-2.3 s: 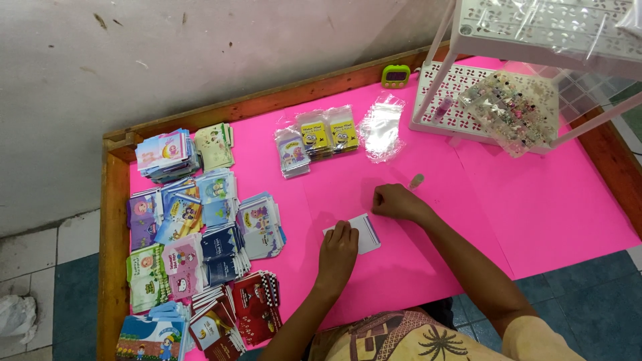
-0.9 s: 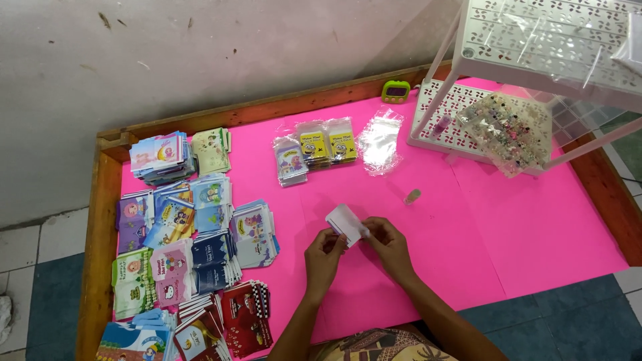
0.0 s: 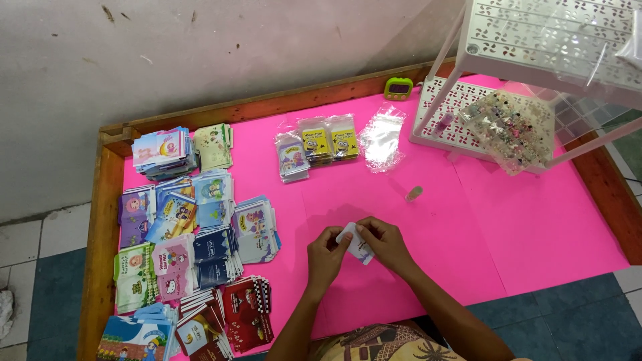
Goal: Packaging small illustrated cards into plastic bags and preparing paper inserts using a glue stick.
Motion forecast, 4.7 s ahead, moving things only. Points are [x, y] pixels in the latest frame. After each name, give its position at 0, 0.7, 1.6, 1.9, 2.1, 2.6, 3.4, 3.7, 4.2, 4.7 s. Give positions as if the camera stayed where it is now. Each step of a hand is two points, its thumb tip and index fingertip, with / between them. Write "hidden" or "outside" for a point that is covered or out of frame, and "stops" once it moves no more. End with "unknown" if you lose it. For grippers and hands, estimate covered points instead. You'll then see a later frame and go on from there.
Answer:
lilac illustrated folding card: [355, 243] [350, 255] [352, 256] [329, 238] [345, 238] [345, 239] [346, 252] [347, 258] [360, 246] [352, 228]
left hand: [350, 234]/[347, 234] [341, 231]/[344, 236] [344, 230]/[345, 233] [314, 221]/[317, 223] [329, 223]/[332, 224] [338, 232]/[322, 215] [339, 235]/[327, 224] [344, 243]/[337, 226] [349, 243]/[347, 241] [341, 233]/[333, 228]
right hand: [360, 230]/[354, 230] [355, 239]/[357, 248] [358, 241]/[355, 249] [370, 244]/[368, 252] [356, 244]/[354, 236] [380, 223]/[368, 214] [363, 244]/[364, 252] [360, 257]/[355, 246] [356, 236]/[360, 235] [357, 180]/[376, 163]

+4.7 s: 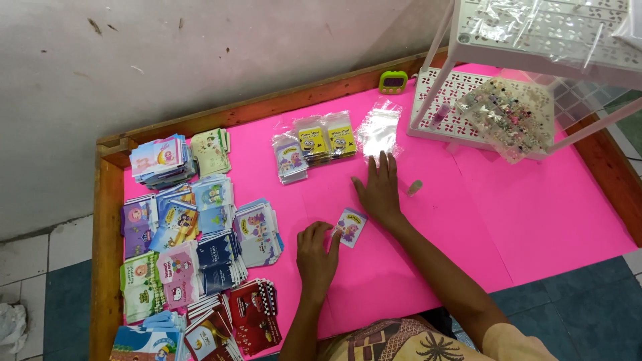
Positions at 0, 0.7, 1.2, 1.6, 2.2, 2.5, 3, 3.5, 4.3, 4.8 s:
lilac illustrated folding card: [349, 228] [342, 233] [340, 238] [357, 241] [357, 233] [348, 236] [346, 237] [332, 228] [331, 222] [335, 227]
small clear plastic bag: [379, 134] [335, 196] [307, 219] [305, 224] [311, 223] [316, 222] [316, 222] [330, 227] [334, 222] [337, 227]
left hand: [339, 232]/[331, 228] [328, 228]/[328, 220] [314, 229]/[313, 220] [315, 230]/[314, 220] [317, 229]/[316, 220] [322, 228]/[323, 221] [333, 234]/[330, 219] [331, 233]/[334, 236] [338, 232]/[336, 237] [346, 238]/[340, 236]
right hand: [353, 178]/[371, 160] [338, 236]/[338, 209] [352, 238]/[335, 224] [358, 249]/[349, 226] [361, 228]/[358, 211] [349, 230]/[355, 223] [348, 229]/[360, 217] [352, 233]/[365, 219] [353, 227]/[372, 211] [351, 229]/[368, 212]

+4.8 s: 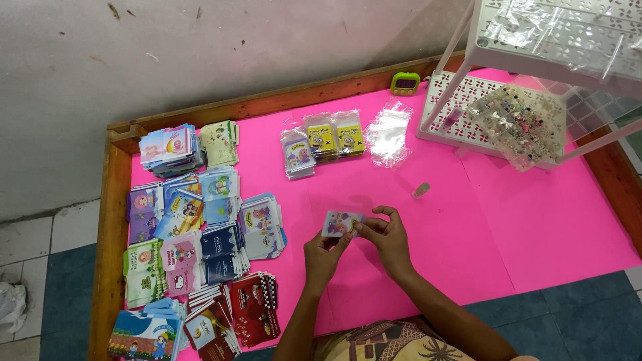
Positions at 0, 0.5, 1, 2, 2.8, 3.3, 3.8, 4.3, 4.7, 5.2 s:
lilac illustrated folding card: [341, 225] [353, 235] [361, 250] [295, 152] stops
small clear plastic bag: [343, 225] [353, 235] [359, 250] [294, 149] stops
lilac illustrated folding card: [262, 230] [262, 230] [262, 230] [262, 230] [268, 223] [257, 223] [314, 241] [362, 230] [358, 227] [348, 226]
glue stick: [421, 190] [421, 190] [421, 190] [421, 190] [421, 190] [421, 190] [421, 190] [421, 190] [414, 194] [366, 211]
left hand: [351, 235]/[345, 234] [345, 240]/[345, 243] [341, 245]/[346, 240] [289, 162]/[279, 156] [277, 208]/[262, 206] [273, 219]/[267, 219] [312, 225]/[312, 226] [341, 230]/[332, 207] [340, 226]/[341, 213] [336, 226]/[342, 219]
right hand: [357, 227]/[374, 212] [353, 236]/[357, 216] [365, 241]/[359, 227] [353, 225]/[356, 215] [352, 227]/[356, 217] [352, 229]/[355, 218] [349, 233]/[352, 212] [395, 211]/[419, 208] [405, 200]/[414, 193] [362, 215]/[361, 209]

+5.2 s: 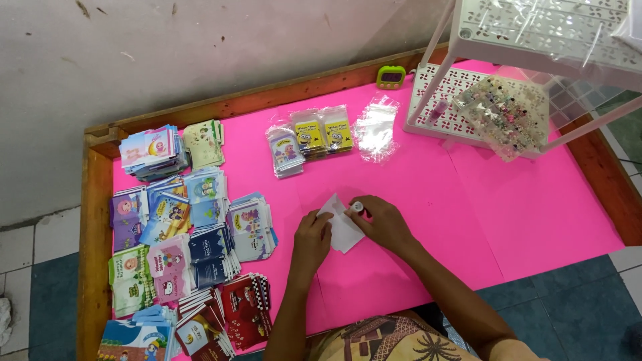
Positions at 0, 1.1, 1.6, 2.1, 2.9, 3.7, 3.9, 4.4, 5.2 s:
glue stick: [357, 208] [355, 212] [358, 239] [363, 223] [363, 218] [360, 216] [358, 234] [357, 211] [396, 196]
left hand: [327, 223]/[333, 216] [328, 225]/[332, 217] [328, 225]/[332, 217] [328, 225]/[332, 217] [328, 225]/[332, 217] [328, 225]/[331, 216] [329, 225]/[332, 216] [329, 225]/[333, 216] [357, 246]/[342, 220]
right hand: [353, 211]/[352, 205] [352, 217]/[351, 208] [355, 245]/[354, 234] [359, 232]/[361, 220] [357, 227]/[359, 216] [354, 224]/[356, 213] [353, 241]/[355, 231] [354, 216]/[352, 208] [392, 208]/[399, 190]

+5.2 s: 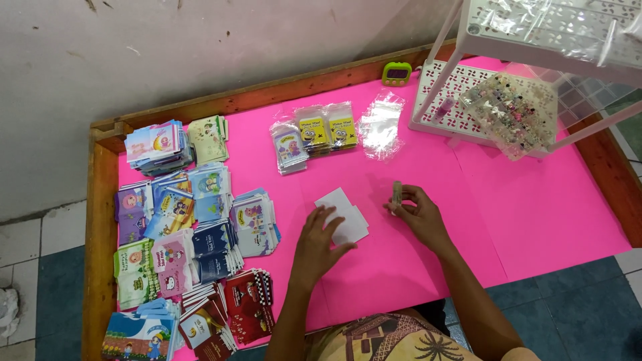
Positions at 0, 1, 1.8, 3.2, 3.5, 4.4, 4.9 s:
lilac illustrated folding card: [342, 217] [340, 217] [336, 218] [334, 214] [337, 217] [355, 239] [352, 239]
left hand: [357, 245]/[343, 219] [341, 242]/[339, 235] [337, 246]/[339, 229] [336, 246]/[340, 229] [335, 246]/[340, 226] [348, 234]/[349, 223] [345, 233]/[349, 224]
right hand: [393, 207]/[400, 190] [365, 236]/[368, 231] [358, 236]/[363, 235] [344, 242]/[350, 240] [362, 235]/[365, 234] [361, 221]/[358, 219] [352, 217]/[356, 214]

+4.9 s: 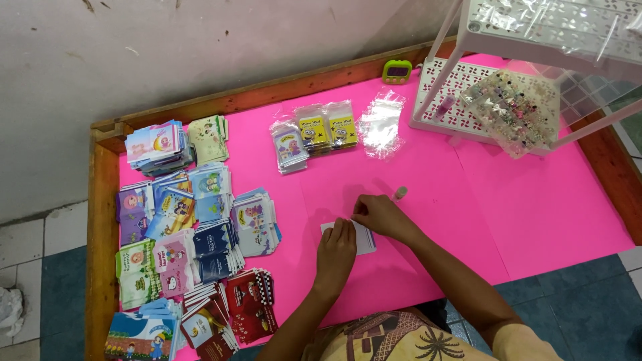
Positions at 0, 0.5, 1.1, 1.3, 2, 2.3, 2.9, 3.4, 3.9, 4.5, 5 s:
lilac illustrated folding card: [354, 238] [353, 237] [353, 239] [353, 239] [352, 239] [351, 239] [351, 239] [339, 202] [340, 201] [345, 205] [337, 218]
left hand: [347, 232]/[351, 223] [349, 232]/[350, 225] [347, 235]/[351, 226] [346, 235]/[350, 225] [345, 235]/[349, 228] [345, 236]/[350, 227] [345, 233]/[349, 227] [339, 221]/[329, 210] [342, 222]/[342, 226] [345, 228]/[340, 226] [334, 224]/[333, 229]
right hand: [354, 216]/[358, 213] [361, 216]/[366, 216] [359, 218]/[365, 218] [368, 219]/[374, 218] [360, 222]/[366, 221] [373, 222]/[377, 221] [368, 233]/[369, 222] [360, 217]/[363, 213] [353, 222]/[356, 215] [360, 214]/[363, 205] [360, 215]/[353, 213]

